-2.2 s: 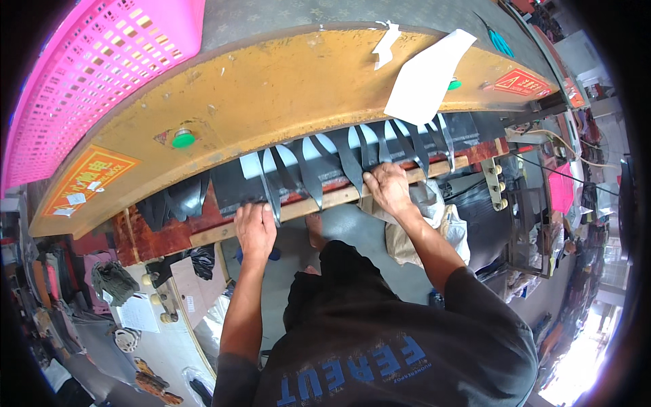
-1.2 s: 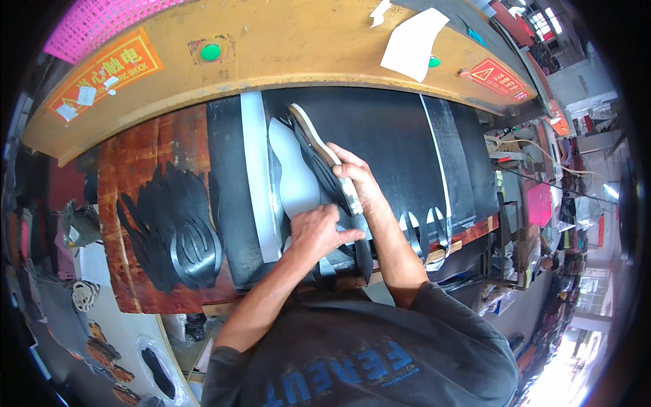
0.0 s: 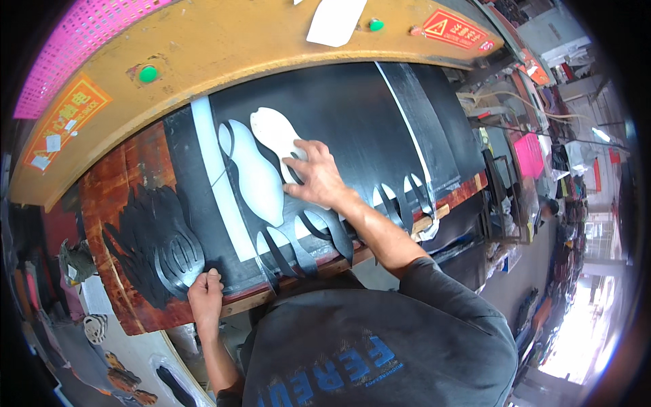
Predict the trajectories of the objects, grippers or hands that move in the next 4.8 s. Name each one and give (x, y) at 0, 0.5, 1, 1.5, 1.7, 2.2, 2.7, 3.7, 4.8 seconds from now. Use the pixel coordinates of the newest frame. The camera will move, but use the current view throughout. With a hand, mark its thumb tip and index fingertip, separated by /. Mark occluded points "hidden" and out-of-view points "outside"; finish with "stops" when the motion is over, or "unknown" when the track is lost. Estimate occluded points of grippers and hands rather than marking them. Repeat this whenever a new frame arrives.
white slotted cutting die: (281, 146) (283, 143) (289, 146) (290, 147) (291, 148) (291, 149) (290, 148) (293, 118) hidden
reddish wooden sliding board: (112, 203) (112, 203) (112, 203) (112, 203) (112, 203) (112, 203) (112, 203) (124, 263) (432, 111)
large black leather sheet: (341, 142) (341, 142) (341, 142) (341, 142) (341, 142) (341, 142) (341, 142) (346, 123) (357, 93)
left hand: (212, 271)/(217, 281) (246, 254)/(247, 262) (257, 262)/(257, 270) (264, 255)/(263, 261) (271, 251)/(270, 256) (294, 194)/(286, 183) (299, 198)/(286, 183) (294, 203)/(291, 197) (283, 137)/(272, 143)
right hand: (291, 187)/(288, 157) (295, 190)/(309, 150) (313, 196)/(315, 159) (310, 196)/(313, 160) (322, 200)/(328, 160) (317, 205)/(328, 188) (318, 205)/(327, 190) (347, 136)/(358, 115) (309, 133)/(316, 133)

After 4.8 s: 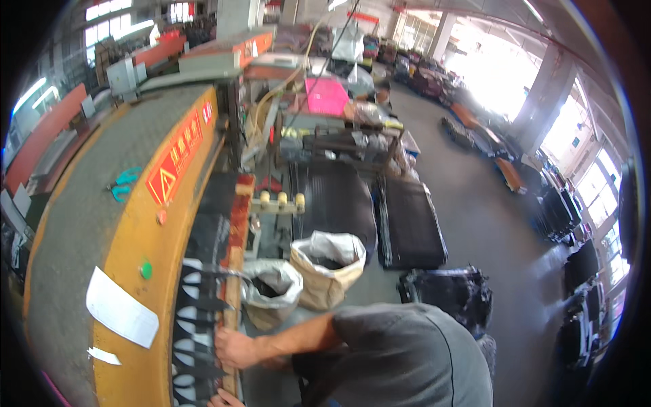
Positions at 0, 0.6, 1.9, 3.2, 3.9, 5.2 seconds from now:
white slotted cutting die: hidden (204, 390) (216, 374) (226, 350) (225, 348) hidden
reddish wooden sliding board: (238, 239) outside outside outside outside (281, 256)
large black leather sheet: (198, 310) (220, 316) (220, 316) (220, 316) (220, 316) (273, 358)
left hand: (221, 389)/(223, 396) (264, 396)/(263, 398) outside (291, 397)/outside (281, 372)/(284, 379) (302, 383)/(303, 389)
right hand: (223, 363)/(225, 356) (243, 402)/(212, 393) (223, 369)/(208, 365) (259, 332)/(247, 316) (279, 350)/(250, 336) (287, 338)/(274, 328)

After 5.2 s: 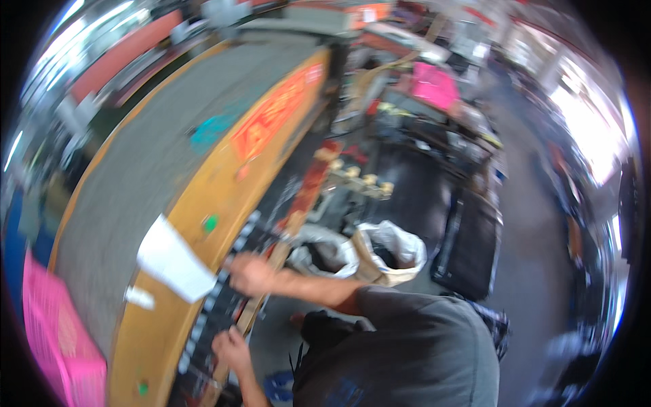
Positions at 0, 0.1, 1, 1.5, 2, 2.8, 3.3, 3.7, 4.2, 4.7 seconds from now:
white slotted cutting die: hidden hidden (217, 308) (197, 272) (198, 262) (217, 236) (223, 240) (220, 237) (219, 235) (212, 235)
reddish wooden sliding board: (297, 216) (306, 197) outside (119, 377) stops
large black leather sheet: (229, 295) (232, 275) (253, 273) (211, 259) stops
black slotted leather cutout: hidden hidden hidden (216, 276) (220, 266) (219, 284) (168, 318) (130, 343) outside (172, 405)
left hand: (230, 327)/(229, 333) (230, 326)/(228, 332) (253, 338)/(253, 348) (246, 315)/(242, 324) (227, 289)/(232, 301) (223, 293)/(233, 303) (159, 268)/(161, 273) (104, 355)/(111, 375) outside (178, 386)/(184, 389)
right hand: (235, 278)/(228, 262) (245, 294)/(247, 288) (255, 311)/(250, 299) (210, 282)/(199, 269) (207, 261)/(202, 256) (238, 262)/(228, 244) (242, 269)/(231, 251) (243, 262)/(231, 244) (241, 258)/(230, 241) (226, 255)/(220, 238)

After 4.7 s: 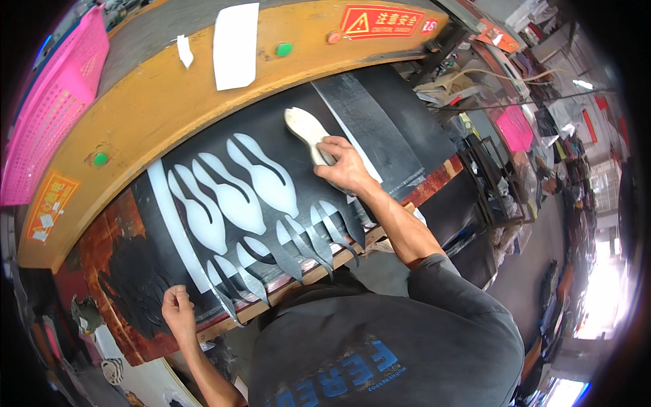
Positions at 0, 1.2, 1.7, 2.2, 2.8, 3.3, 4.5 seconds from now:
white slotted cutting die: (313, 140) (296, 158) (296, 158) (296, 158) (296, 158) (296, 158) (370, 230)
reddish wooden sliding board: (105, 244) (105, 244) (128, 321) (155, 336) (169, 350) (199, 366) (209, 386)
large black leather sheet: (295, 163) (295, 163) (325, 159) (292, 211) (301, 222) (331, 242) (348, 271)
left hand: (180, 288)/(185, 293) (241, 259)/(242, 265) (286, 264)/(283, 264) (284, 256)/(278, 258) (278, 251)/(271, 250) (304, 285)/(300, 286) (393, 280)/(377, 281)
right hand: (318, 170)/(318, 147) (348, 164)/(350, 157) (356, 191)/(356, 177) (350, 197)/(367, 164) (352, 208)/(359, 203) (382, 238)/(385, 226) (388, 254)/(373, 240)

